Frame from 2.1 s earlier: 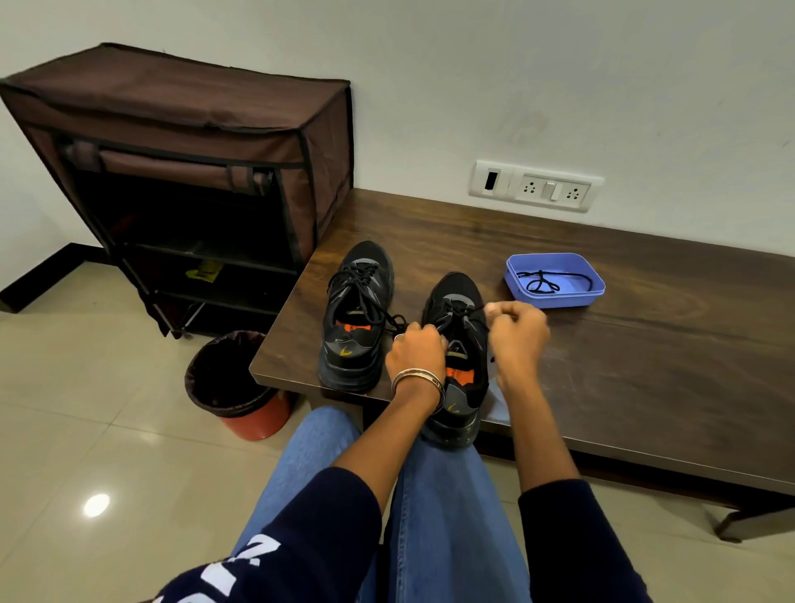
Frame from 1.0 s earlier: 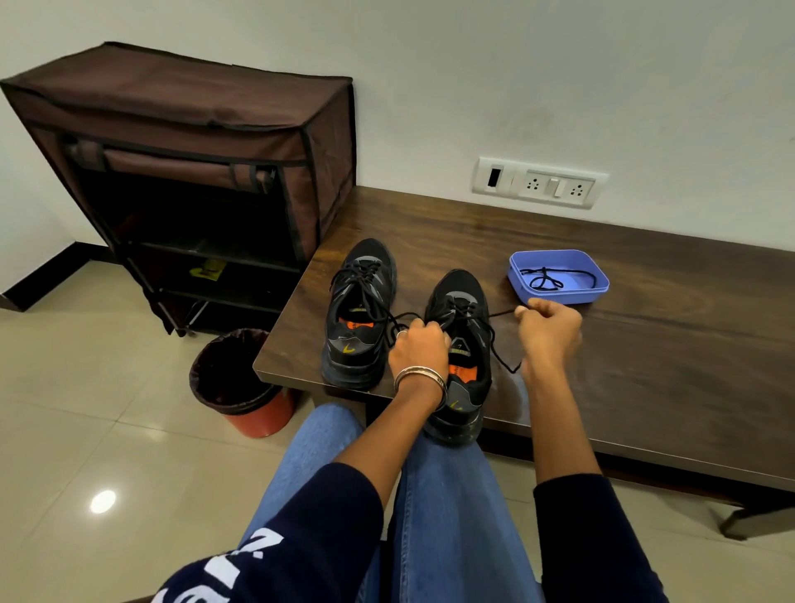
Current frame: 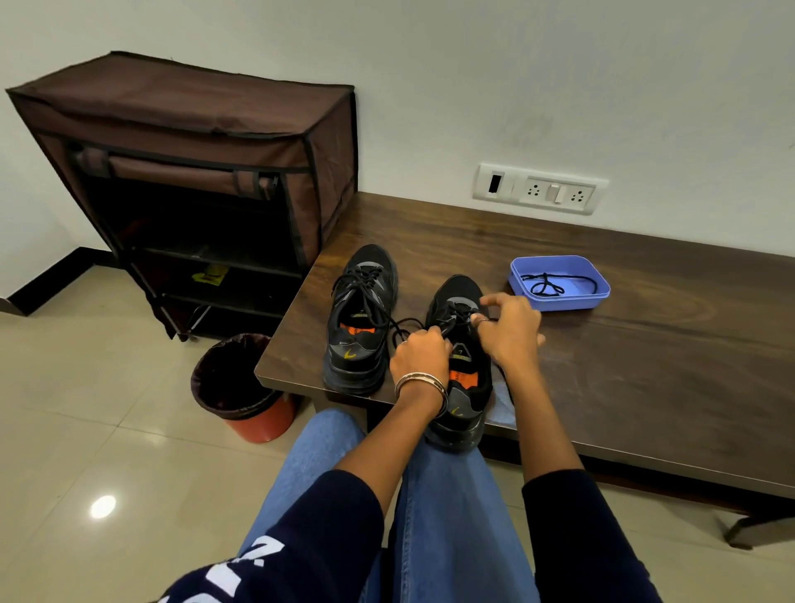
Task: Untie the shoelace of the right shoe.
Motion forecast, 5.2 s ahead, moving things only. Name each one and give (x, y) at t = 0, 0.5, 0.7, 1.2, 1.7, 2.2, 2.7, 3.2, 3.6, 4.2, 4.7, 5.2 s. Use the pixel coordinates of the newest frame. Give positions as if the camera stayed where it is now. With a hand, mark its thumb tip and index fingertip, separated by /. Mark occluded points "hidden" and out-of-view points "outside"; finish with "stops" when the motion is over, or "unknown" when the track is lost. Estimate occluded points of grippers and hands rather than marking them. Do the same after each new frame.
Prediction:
black shoelace: (462, 318) (453, 319) (454, 319) (495, 346) (457, 323) (469, 323) (474, 324) (471, 319) (477, 326) (473, 318) (460, 300) (469, 316)
left hand: (443, 336)/(433, 338) (442, 335)/(431, 337) (442, 334)/(432, 337) (440, 335)/(432, 339) (448, 334)/(435, 333) (464, 320)/(463, 314) (456, 305)/(455, 299) (467, 309)/(464, 305) (464, 306)/(464, 297) (469, 315)/(463, 305) (435, 264)/(441, 269) (471, 313)/(462, 311)
right hand: (477, 315)/(482, 303) (472, 318)/(465, 324) (479, 319)/(471, 324) (536, 328)/(528, 325) (458, 333)/(459, 335) (480, 339)/(482, 339) stops

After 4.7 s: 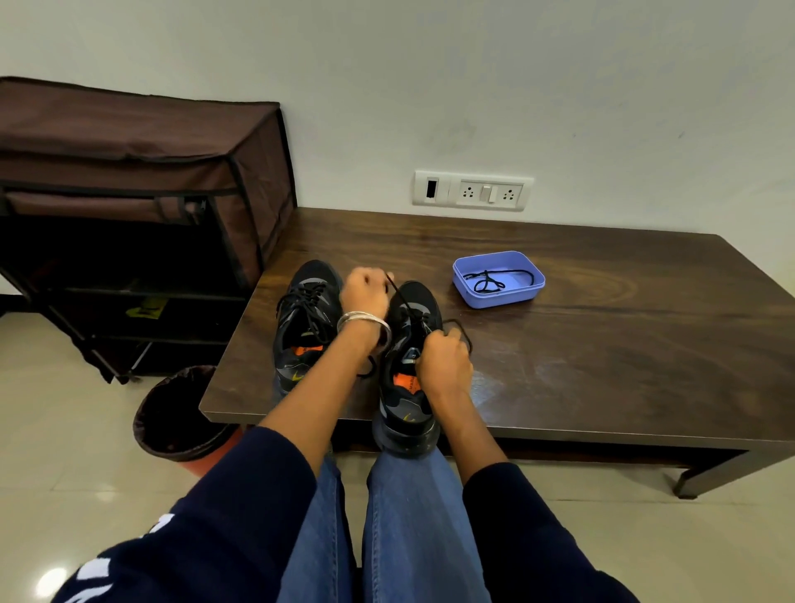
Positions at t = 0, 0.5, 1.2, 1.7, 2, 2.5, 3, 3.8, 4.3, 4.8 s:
black shoelace: (405, 307) (417, 322) (396, 318) (417, 323) (403, 321) (404, 320) (404, 328) (417, 321) (398, 321) (401, 320)
left hand: (376, 276)/(383, 279) (418, 319)/(409, 318) (397, 264)/(399, 273) (407, 319)/(401, 321) (378, 319)/(393, 318) (392, 306)/(382, 282) (401, 343)/(387, 333) (393, 340)/(379, 326) (392, 339)/(384, 335) (392, 340)/(384, 334)
right hand: (434, 350)/(438, 343) (433, 348)/(437, 342) (432, 351)/(435, 344) (433, 352)/(436, 344) (430, 352)/(435, 344) (430, 351)/(435, 344) (423, 345)/(426, 320) (446, 320)/(437, 318) (417, 314)/(411, 317) (414, 322)/(417, 311)

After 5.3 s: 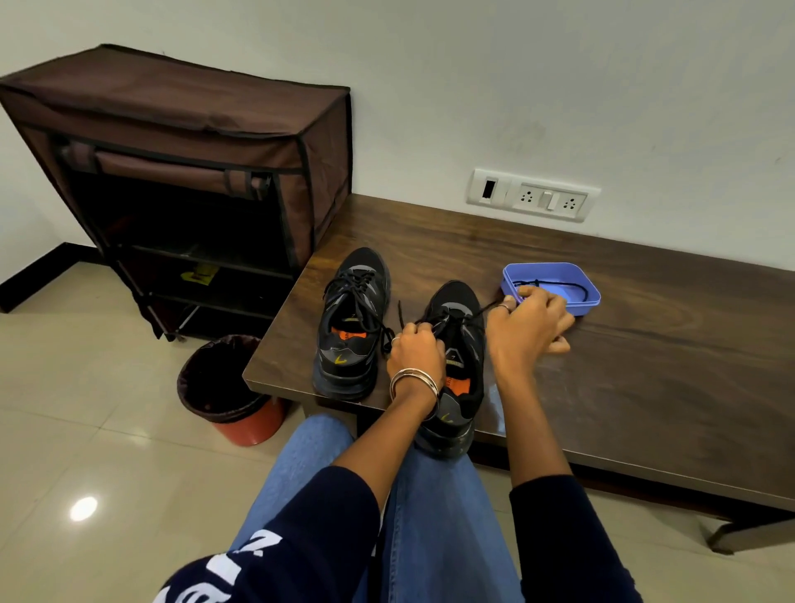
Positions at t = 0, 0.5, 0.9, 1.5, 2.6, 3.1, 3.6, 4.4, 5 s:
black shoelace: (470, 317) (449, 318) (463, 320) (462, 325) (456, 324) (464, 322) (455, 321) (475, 329) (459, 316)
left hand: (435, 337)/(427, 329) (435, 337)/(426, 330) (435, 337)/(427, 329) (434, 336)/(427, 330) (440, 338)/(432, 319) (456, 314)/(456, 310) (430, 297)/(423, 301) (451, 309)/(453, 301) (438, 281)/(433, 275)
right hand: (515, 303)/(521, 293) (475, 309)/(466, 312) (482, 310)/(486, 293) (479, 321)/(480, 316) (453, 343)/(457, 346) (469, 350)/(476, 340) (469, 350)/(477, 338) (468, 351)/(476, 349) (466, 353)/(475, 348)

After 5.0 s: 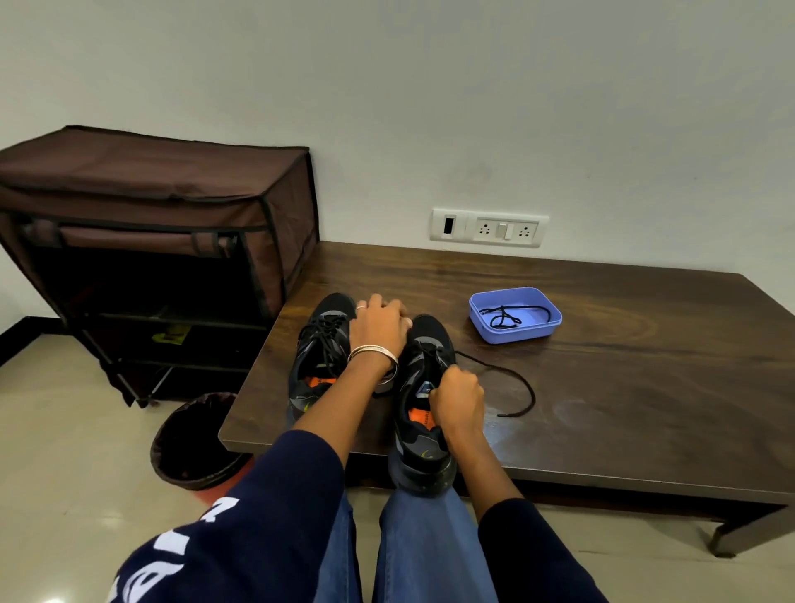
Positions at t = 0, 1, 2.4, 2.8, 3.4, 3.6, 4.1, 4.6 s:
black shoelace: (431, 351) (432, 354) (441, 356) (413, 340) (414, 362) (415, 361) (427, 359) (411, 353)
left hand: (406, 319)/(402, 313) (409, 320)/(401, 312) (426, 348)/(419, 347) (401, 329)/(410, 326) (387, 363)/(380, 362) (388, 349)/(387, 348) (431, 353)/(415, 357) (398, 339)/(386, 335)

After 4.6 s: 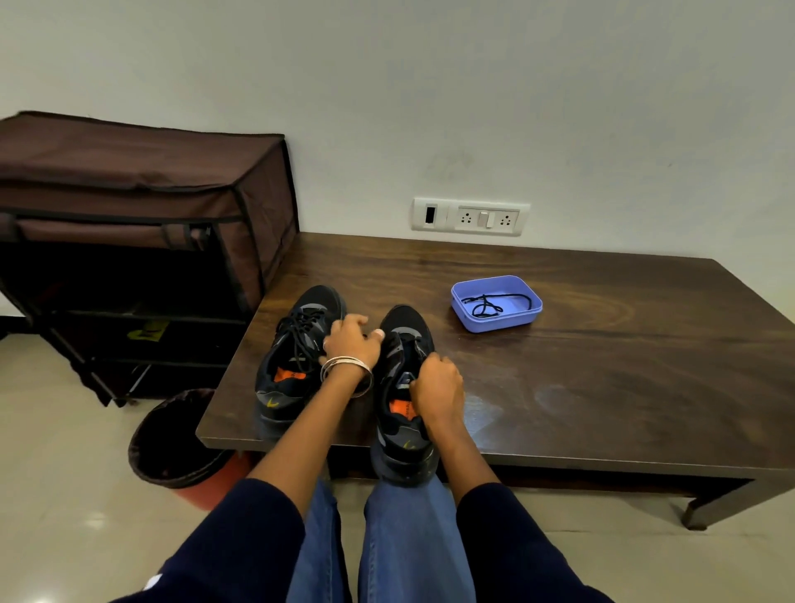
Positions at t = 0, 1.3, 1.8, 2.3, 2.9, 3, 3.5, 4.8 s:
black shoelace: (391, 344) (385, 344) (392, 340) (421, 345) (411, 344) (431, 343) (401, 346) (430, 361)
left hand: (377, 330)/(366, 327) (383, 362)/(375, 349) (387, 364)/(378, 354) stops
right hand: (421, 376)/(431, 364) (407, 336)/(414, 332) (403, 344)/(404, 335) (469, 344)/(474, 347) (442, 334)/(436, 332) (491, 341)/(485, 337) (408, 345)/(408, 342) (476, 355)/(474, 344)

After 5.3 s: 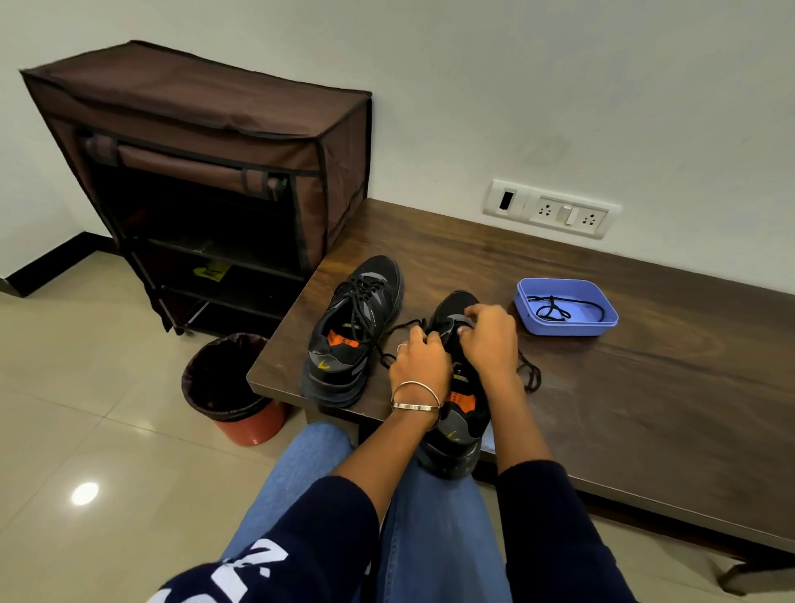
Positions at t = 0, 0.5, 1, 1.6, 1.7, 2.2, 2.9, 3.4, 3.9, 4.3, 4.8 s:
black shoelace: (458, 326) (465, 328) (485, 283) (509, 224) (505, 226) (481, 292) (522, 204) (478, 251) (432, 304) stops
left hand: (437, 349)/(430, 341) (443, 351)/(435, 332) (438, 350)/(434, 340) (484, 313)/(454, 313) (487, 294)/(472, 281) (483, 274)/(490, 284) (539, 70)/(542, 78) (457, 211)/(450, 207) (477, 359)/(458, 323) (470, 339)/(422, 297) (472, 337)/(427, 299)
right hand: (470, 330)/(473, 319) (466, 324)/(473, 336) (505, 226)/(513, 223) (539, 113)/(528, 129) (533, 115)/(522, 134) (461, 325)/(483, 330) (468, 332)/(471, 337) (480, 333)/(489, 338) (485, 331)/(456, 317) (480, 322)/(474, 315) (495, 319)/(494, 314)

